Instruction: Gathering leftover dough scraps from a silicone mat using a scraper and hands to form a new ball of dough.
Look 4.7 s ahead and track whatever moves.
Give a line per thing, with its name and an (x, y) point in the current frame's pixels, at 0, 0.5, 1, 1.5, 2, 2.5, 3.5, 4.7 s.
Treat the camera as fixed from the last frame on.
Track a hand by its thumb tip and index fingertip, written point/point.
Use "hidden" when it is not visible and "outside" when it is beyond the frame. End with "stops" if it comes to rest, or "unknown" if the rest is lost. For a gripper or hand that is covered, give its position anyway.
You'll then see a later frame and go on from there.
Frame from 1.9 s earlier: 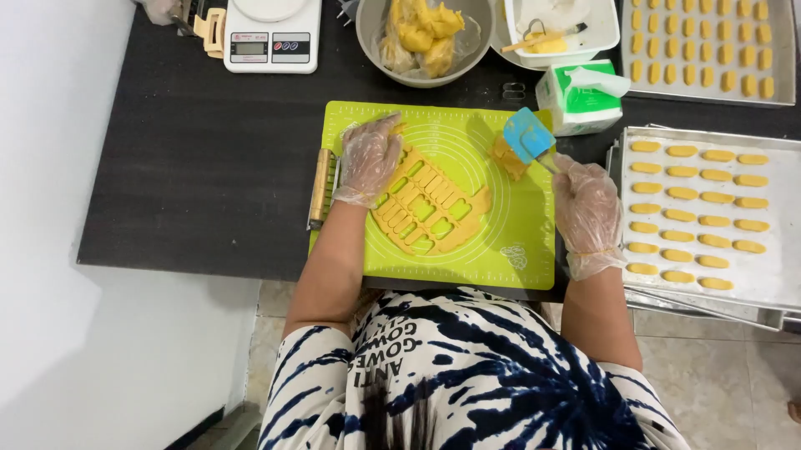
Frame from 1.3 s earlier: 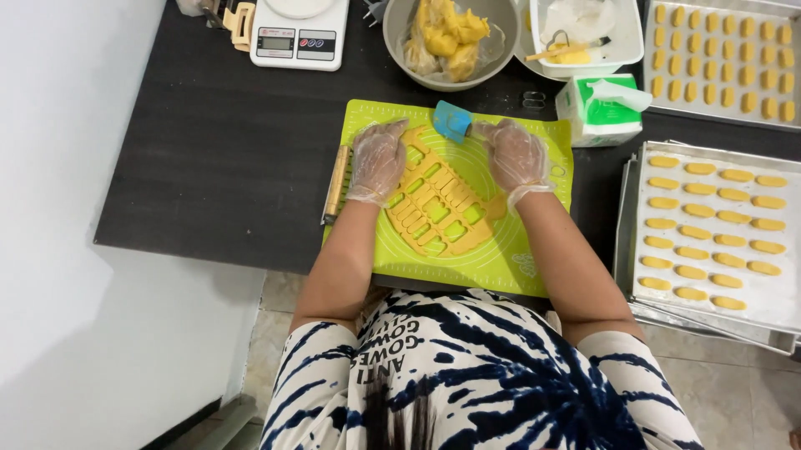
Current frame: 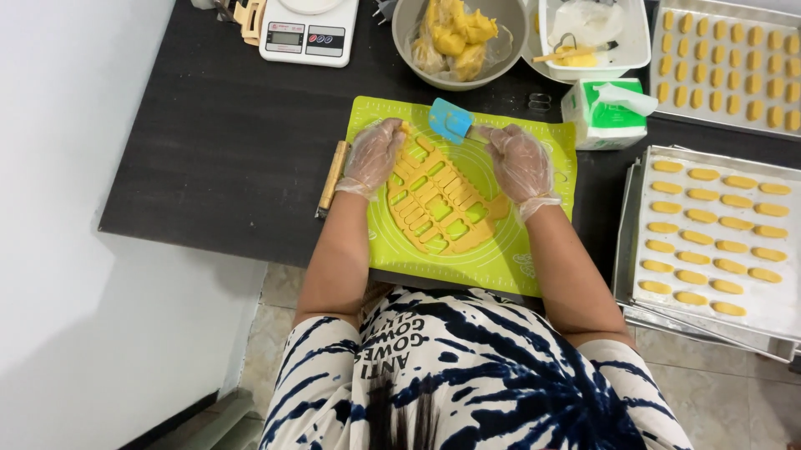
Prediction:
blue spatula with clear handle: (473, 129) (477, 132) (506, 127) (572, 124) (579, 141) (556, 138) (458, 123) (459, 126)
strip of scrap dough: (403, 132) (394, 134) (391, 129) (506, 148) (521, 164) (505, 164) stops
left hand: (401, 134)/(401, 125) (398, 133)/(396, 122) (393, 123)/(393, 112) (507, 148)/(498, 125) (522, 156)/(510, 133) (399, 145)/(400, 129) (403, 140)/(403, 134) (414, 147)/(407, 141)
right hand: (489, 147)/(482, 139) (491, 149)/(487, 144) (520, 145)/(516, 131) (586, 149)/(587, 131) (595, 164)/(594, 149) (571, 162)/(566, 142) (472, 126)/(467, 121) (477, 130)/(468, 126)

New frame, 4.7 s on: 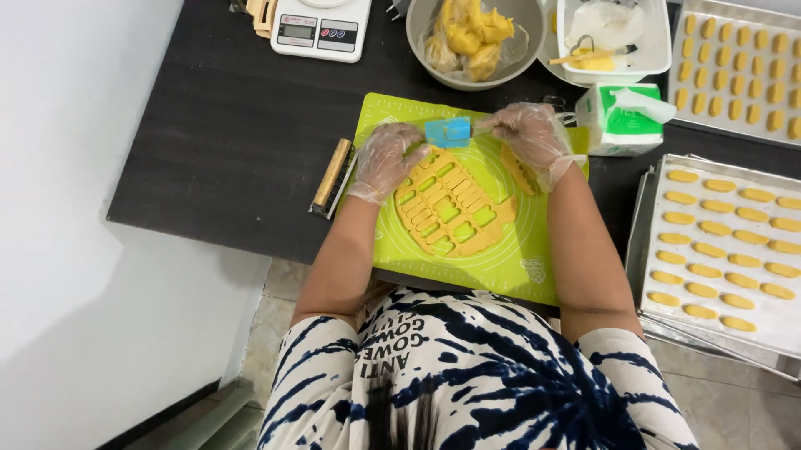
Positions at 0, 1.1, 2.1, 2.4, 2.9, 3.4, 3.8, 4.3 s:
blue spatula with clear handle: (474, 127) (495, 143) (491, 157) stops
oval dough cookie: (428, 151) (430, 133) (538, 235) (544, 231) (541, 231) (569, 256) (783, 296) (783, 306)
left hand: (428, 147)/(421, 141) (432, 128)/(431, 128) (531, 225)/(529, 224) (533, 225)/(539, 223) (527, 223)/(530, 221) (562, 262)/(559, 245) (500, 221)/(502, 194) (473, 213)/(473, 188)
right hand: (492, 132)/(483, 127) (504, 148)/(506, 156) (527, 236)/(541, 220) (542, 237)/(576, 204) (537, 258)/(562, 227) (556, 266)/(572, 244) (779, 297)/outside (791, 311)/outside

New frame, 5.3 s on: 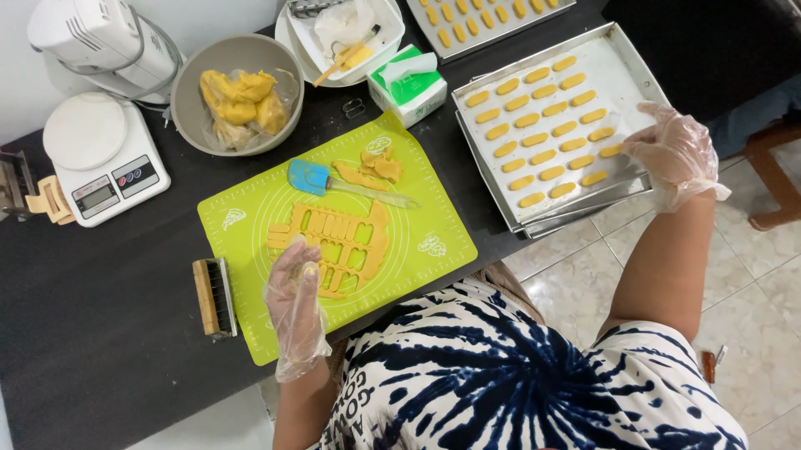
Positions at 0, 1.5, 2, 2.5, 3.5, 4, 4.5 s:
blue spatula with clear handle: (334, 184) (326, 184) (304, 173) (282, 183) (278, 184) (277, 190) (281, 190)
left hand: (314, 268)/(303, 245) (259, 227)/(251, 212) (238, 234)/(234, 223) (237, 234)/(235, 226) (251, 237)/(250, 219) (246, 237)/(246, 222) (270, 238)/(264, 232)
right hand: (630, 150)/(640, 110) (320, 173)/(344, 179) (327, 172)/(321, 170) (296, 176)/(295, 173) (294, 179)/(287, 178) (285, 186)/(283, 181) (294, 181)/(291, 181)

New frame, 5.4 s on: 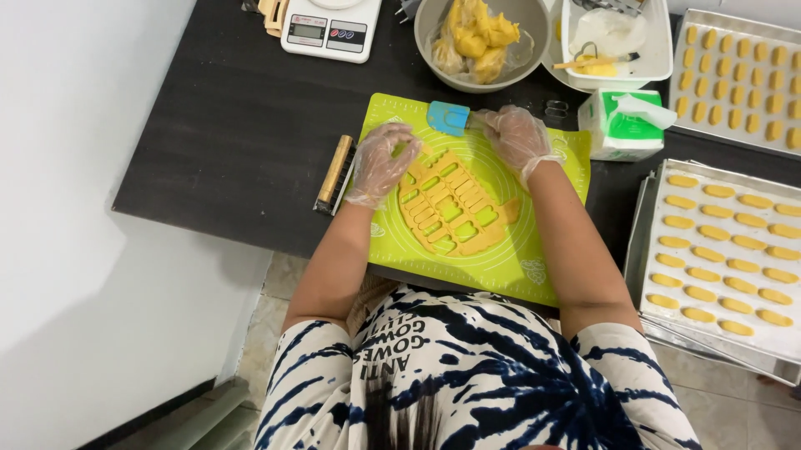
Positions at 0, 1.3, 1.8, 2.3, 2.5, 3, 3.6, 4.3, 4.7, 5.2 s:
blue spatula with clear handle: (473, 121) (478, 126) (478, 126) (478, 126) (478, 126) (478, 126) (478, 126) (474, 125) (440, 134) (440, 136)
oval dough cookie: (422, 148) (788, 321) (774, 338) (764, 337) stops
left hand: (419, 143)/(414, 144) (475, 234)/(473, 199) (467, 220)/(460, 188) (462, 218)/(455, 184) (459, 215)/(455, 183) (450, 211)/(442, 180) (399, 154)/(394, 132) (399, 165)/(400, 156) (379, 155)/(385, 138) (383, 163)/(391, 141)
right hand: (487, 129)/(482, 120) (796, 326)/outside (797, 347)/(800, 343) (783, 342)/outside (799, 341)/outside (786, 335)/outside (585, 206)/(592, 203) (490, 137)/(492, 127) (455, 133)/(450, 128) (452, 137)/(450, 131)

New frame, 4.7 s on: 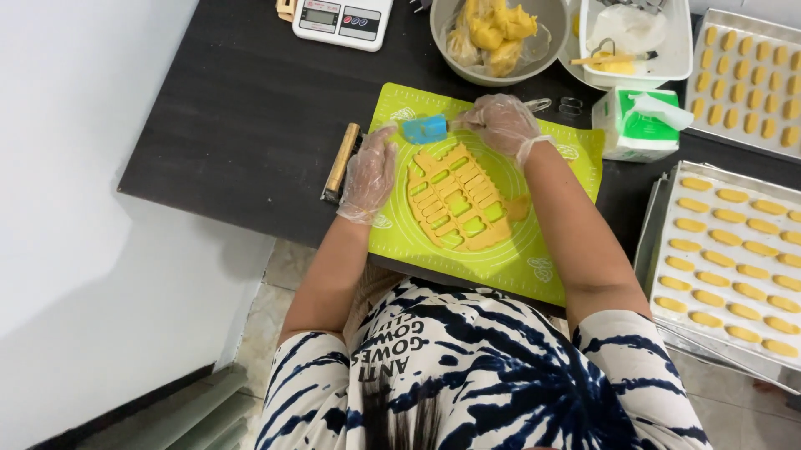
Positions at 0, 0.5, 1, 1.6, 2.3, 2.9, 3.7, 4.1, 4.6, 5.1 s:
blue spatula with clear handle: (453, 125) (453, 128) (460, 129) (460, 125) (473, 116) stops
oval dough cookie: hidden (421, 161) (421, 161) (426, 156) (431, 153) (457, 178) (486, 193) (494, 195) (504, 198) (535, 208)
left hand: (392, 144)/(398, 126) (394, 152)/(403, 130) (414, 159)/(411, 142) (427, 155)/(416, 156) (431, 157)/(426, 151) (456, 181)/(453, 174) (486, 192)/(485, 181) (494, 199)/(489, 184) (499, 203)/(495, 188) (531, 214)/(525, 196)
right hand: (468, 125)/(463, 119) (465, 129)/(462, 123) (470, 130)/(463, 122) (476, 116)/(465, 110) (479, 125)/(478, 112) (457, 190)/(449, 166) (508, 217)/(488, 184) (522, 216)/(494, 187) (509, 225)/(502, 184) (514, 216)/(531, 189)

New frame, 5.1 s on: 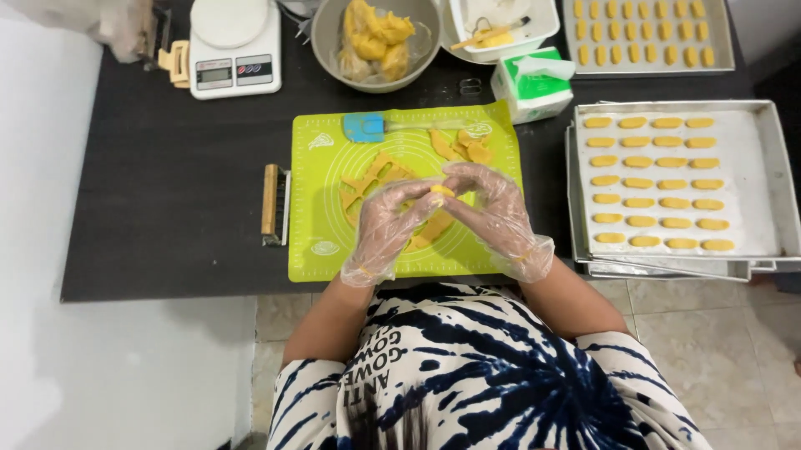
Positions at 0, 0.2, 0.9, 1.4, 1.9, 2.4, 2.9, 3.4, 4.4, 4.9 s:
blue spatula with clear handle: (390, 126) (390, 126) (390, 126) (390, 126) (390, 126) (390, 126) (390, 126) (390, 126) (360, 139) (364, 139)
oval dough cookie: (442, 190) (470, 200) (773, 111) (743, 103) (735, 106) (735, 106) (735, 106) (735, 106) hidden hidden
left hand: (446, 196)/(438, 181) (454, 219)/(453, 186) (328, 184)/(319, 174) (321, 183)/(314, 173) (321, 185)/(311, 174) (319, 185)/(312, 175) (320, 189)/(311, 176) (320, 163)/(315, 150) (299, 169)/(300, 156) (315, 170)/(307, 158)
right hand: (436, 202)/(444, 173) (460, 210)/(469, 187) (765, 128)/(779, 97) (738, 115)/(758, 83) (777, 115)/(776, 85) (771, 132)/(766, 82) (748, 72)/(749, 31) (420, 126)/(412, 110) (368, 130)/(365, 127) (375, 135)/(368, 131)

